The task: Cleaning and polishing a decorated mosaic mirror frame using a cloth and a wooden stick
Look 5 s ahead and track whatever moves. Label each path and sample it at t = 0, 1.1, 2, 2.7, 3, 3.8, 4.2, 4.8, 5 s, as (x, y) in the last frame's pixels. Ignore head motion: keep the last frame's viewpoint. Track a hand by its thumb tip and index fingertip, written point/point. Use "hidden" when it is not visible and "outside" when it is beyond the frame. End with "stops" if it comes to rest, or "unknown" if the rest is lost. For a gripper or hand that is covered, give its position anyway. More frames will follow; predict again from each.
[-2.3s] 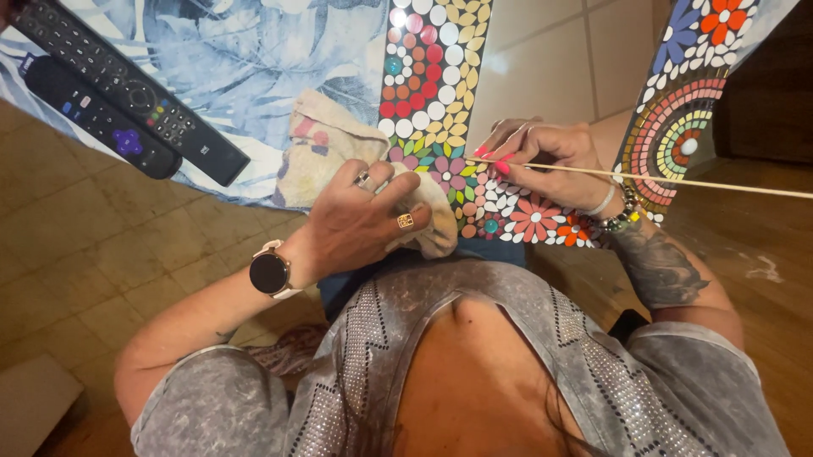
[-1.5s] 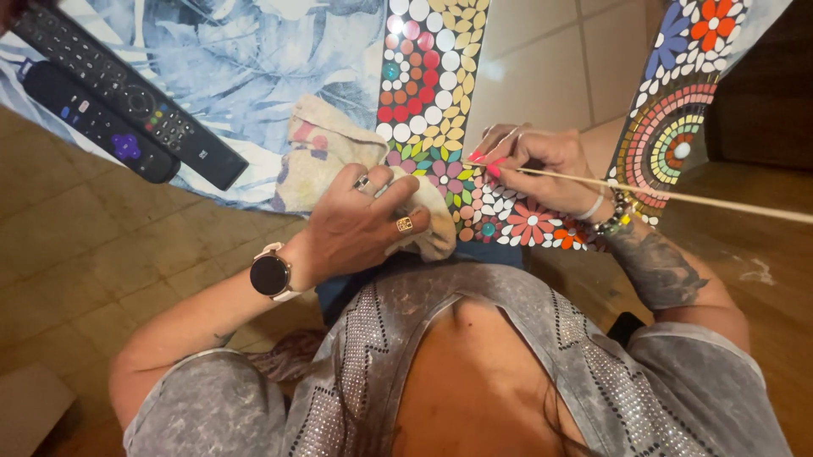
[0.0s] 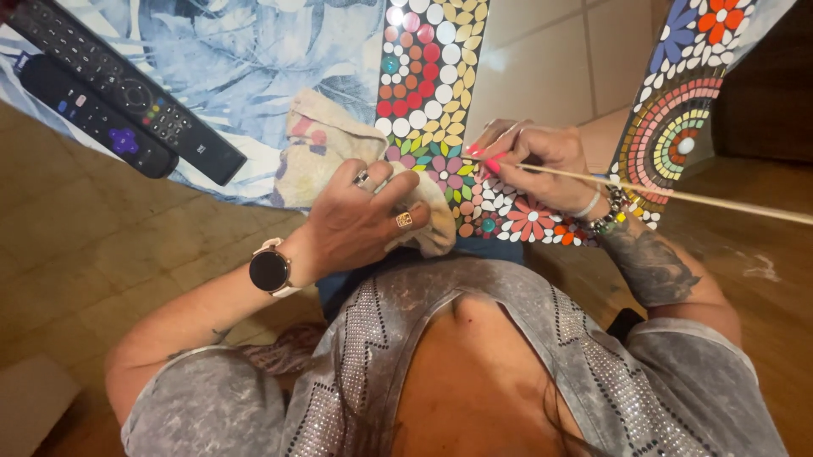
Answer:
thin wooden stick: (642, 189) (664, 166) (649, 191) (650, 191) (654, 175) (683, 145) (678, 140) (480, 92) (419, 77)
beige patterned cloth: (343, 157) (354, 153) (350, 153) (350, 154) (353, 154) (384, 146) (394, 145) (400, 157) (399, 149)
left hand: (415, 214)/(418, 210) (398, 210)/(426, 204) (398, 208)/(428, 207) (399, 208)/(430, 207) (405, 206)/(432, 206) (441, 189)/(473, 182) (469, 190)/(495, 178) (479, 187)/(503, 180) (489, 197)/(507, 179)
right hand: (478, 166)/(502, 173) (507, 167)/(528, 165) (493, 172)/(511, 176) (493, 170)/(510, 174) (502, 171)/(521, 174) (530, 141)/(551, 141) (525, 121)/(534, 110) (356, 86)/(366, 85) (462, 136)/(470, 114)

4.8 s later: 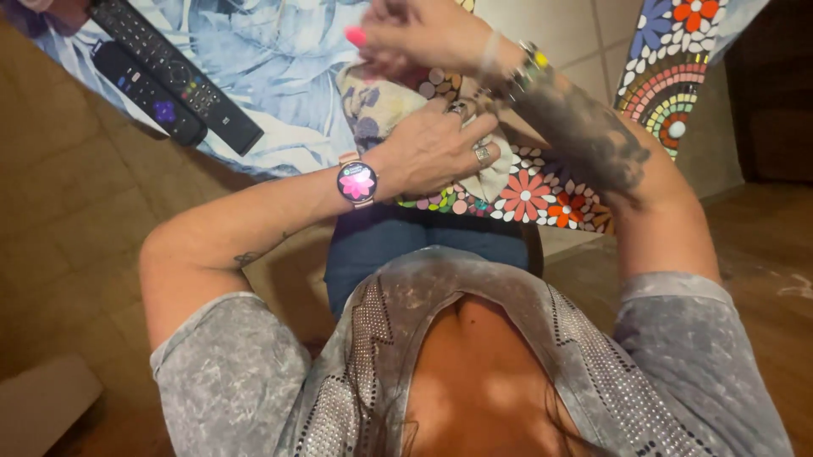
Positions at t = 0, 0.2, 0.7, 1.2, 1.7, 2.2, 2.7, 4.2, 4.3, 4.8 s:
thin wooden stick: (477, 9) outside outside stops
beige patterned cloth: (396, 121) (395, 112) (632, 152) (546, 106) (560, 55) (604, 55) (601, 34) (616, 72) (605, 53) (613, 66)
left hand: (469, 151)/(491, 144) (478, 162)/(495, 144) (576, 177)/(621, 89) (452, 139)/(419, 40) (454, 145)/(423, 41) (458, 153)/(428, 45) (460, 153)/(431, 45) (459, 147)/(428, 43) (458, 155)/(428, 41) (460, 148)/(432, 38)
right hand: (353, 36)/(364, 43) (443, 79)/(453, 67) (637, 176)/(670, 120) (441, 110)/(423, 60) (519, 78)/(492, 16) (535, 34)/outside (552, 19)/outside (591, 66)/(590, 12) (548, 19)/(554, 23) (576, 32)/outside

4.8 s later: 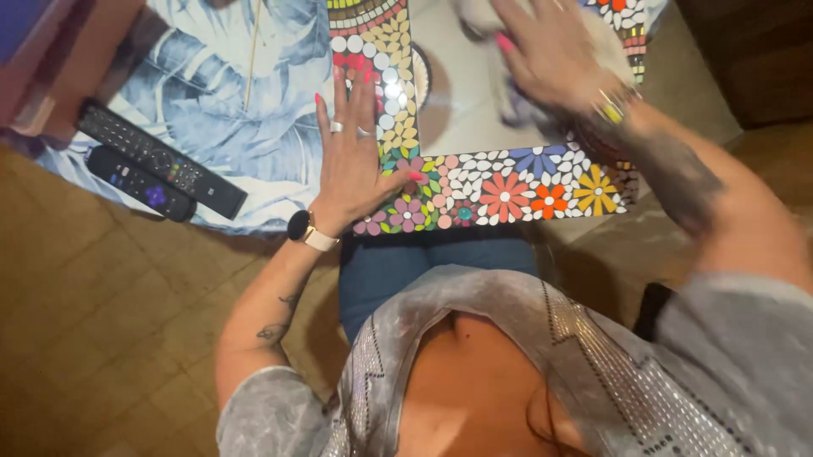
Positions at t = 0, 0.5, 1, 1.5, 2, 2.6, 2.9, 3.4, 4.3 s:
beige patterned cloth: (546, 61) (587, 89) (588, 87) (555, 64) (560, 81) (546, 83) (562, 117) (301, 171) (392, 74)
left hand: (422, 172)/(369, 81) (427, 157)/(378, 77) (429, 152)/(383, 72) (413, 141)/(370, 66) (411, 150)/(373, 75) (407, 150)/(370, 74) (428, 165)/(379, 81) (312, 175)/(273, 117) (480, 5)/outside
right hand: (503, 40)/outside (552, 67)/(539, 17) (519, 50)/(531, 25) outside (541, 21)/(540, 13) (526, 12)/(542, 5) (440, 165)/(442, 152) (553, 95)/(563, 76) (657, 36)/(651, 60)

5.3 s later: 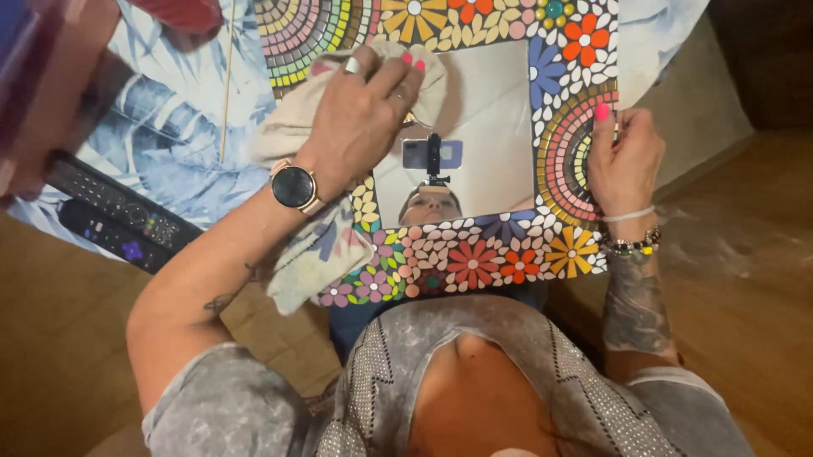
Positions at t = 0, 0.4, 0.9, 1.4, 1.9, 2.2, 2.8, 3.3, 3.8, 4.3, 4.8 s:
beige patterned cloth: (324, 171) (319, 196) (298, 200) (294, 204) (296, 206) (295, 204) (300, 206) (300, 205) (309, 209) (335, 164) (301, 259)
left hand: (399, 83)/(413, 65) (391, 158)/(431, 141) (370, 161)/(384, 147) (360, 166)/(373, 157) (361, 167)/(376, 156) (363, 168)/(376, 156) (367, 171)/(379, 161) (374, 176)/(384, 161) (395, 198)/(417, 178) (430, 104)/(440, 89) (370, 238)/(385, 235)
right hand: (602, 107)/(610, 129) (623, 99)/(672, 88) (453, 133)/(470, 138) (457, 132)/(463, 140) (466, 126)/(472, 139) (457, 132)/(473, 134) (457, 127)/(465, 128) (457, 135)/(459, 122) (470, 131)/(487, 138) (528, 158)/(539, 172) (541, 188)/(557, 193)

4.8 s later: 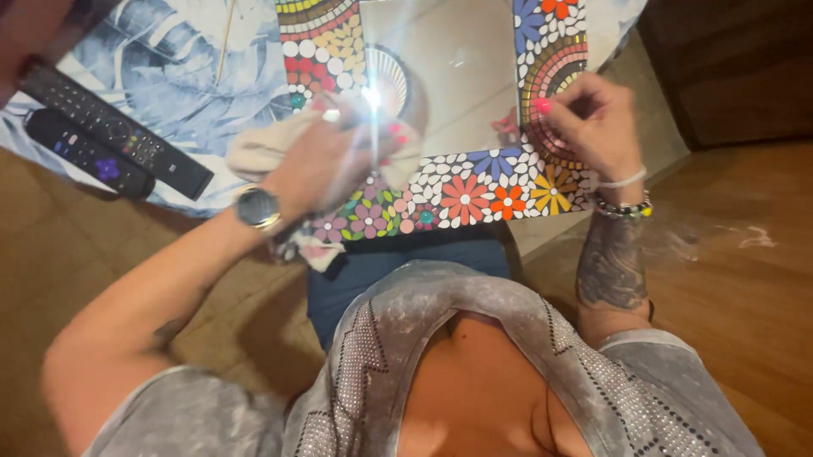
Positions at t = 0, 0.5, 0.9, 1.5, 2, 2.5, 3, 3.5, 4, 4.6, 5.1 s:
beige patterned cloth: (311, 165) (307, 112) (356, 47) (295, 99) (325, 84) (325, 86) (324, 84) (324, 83) (316, 76) (313, 81) (308, 81)
left hand: (383, 145)/(397, 145) (386, 65)/(386, 65) (453, 24)/(471, 9) (398, 87)/(407, 72) (429, 73)/(446, 46) (429, 72)/(444, 48) (430, 71)/(446, 46) (431, 68)/(447, 47) (405, 21)/(416, 2) (397, 22)/outside (398, 23)/(407, 1)
right hand: (540, 104)/(555, 108) (601, 93)/(616, 87) (596, 85)/(604, 83) (585, 76)/(593, 76) (473, 18)/(487, 17) (466, 9)/(479, 8) (479, 16)/(471, 19) (472, 20)/(474, 23) (682, 367)/(486, 359) (460, 76)/(467, 7) (451, 70)/(449, 19)

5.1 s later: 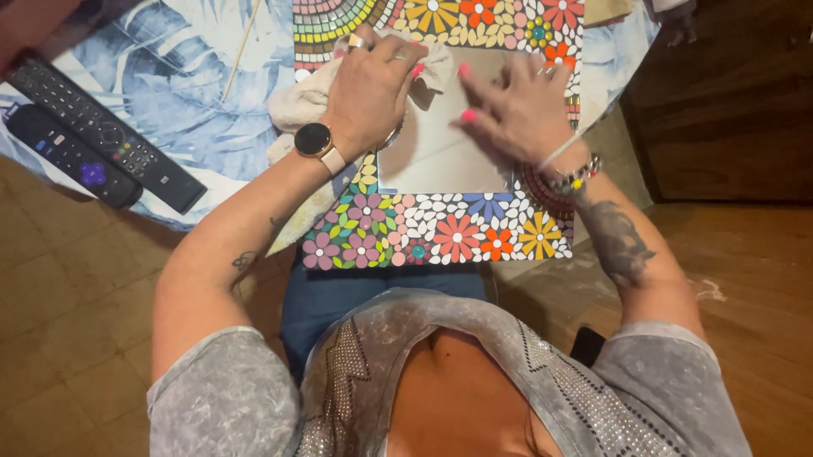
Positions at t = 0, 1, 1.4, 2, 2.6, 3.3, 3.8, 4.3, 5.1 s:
beige patterned cloth: (318, 112) (318, 110) (317, 110) (319, 107) (380, 102) (409, 68) (433, 53) (406, 105) (285, 108)
left hand: (412, 69)/(423, 50) (414, 69)/(423, 53) (413, 69)/(423, 52) (416, 73)/(424, 55) (485, 82)/(486, 78) (505, 87)/(517, 75) (531, 77)/(530, 71) (490, 128)/(512, 131) (370, 91)/(361, 106)
right hand: (457, 117)/(459, 69) (455, 119)/(472, 62) (465, 132)/(477, 79) (463, 132)/(476, 81) (490, 125)/(503, 98) (572, 152)/(590, 134) (558, 159)/(591, 133) (554, 158)/(595, 134) outside

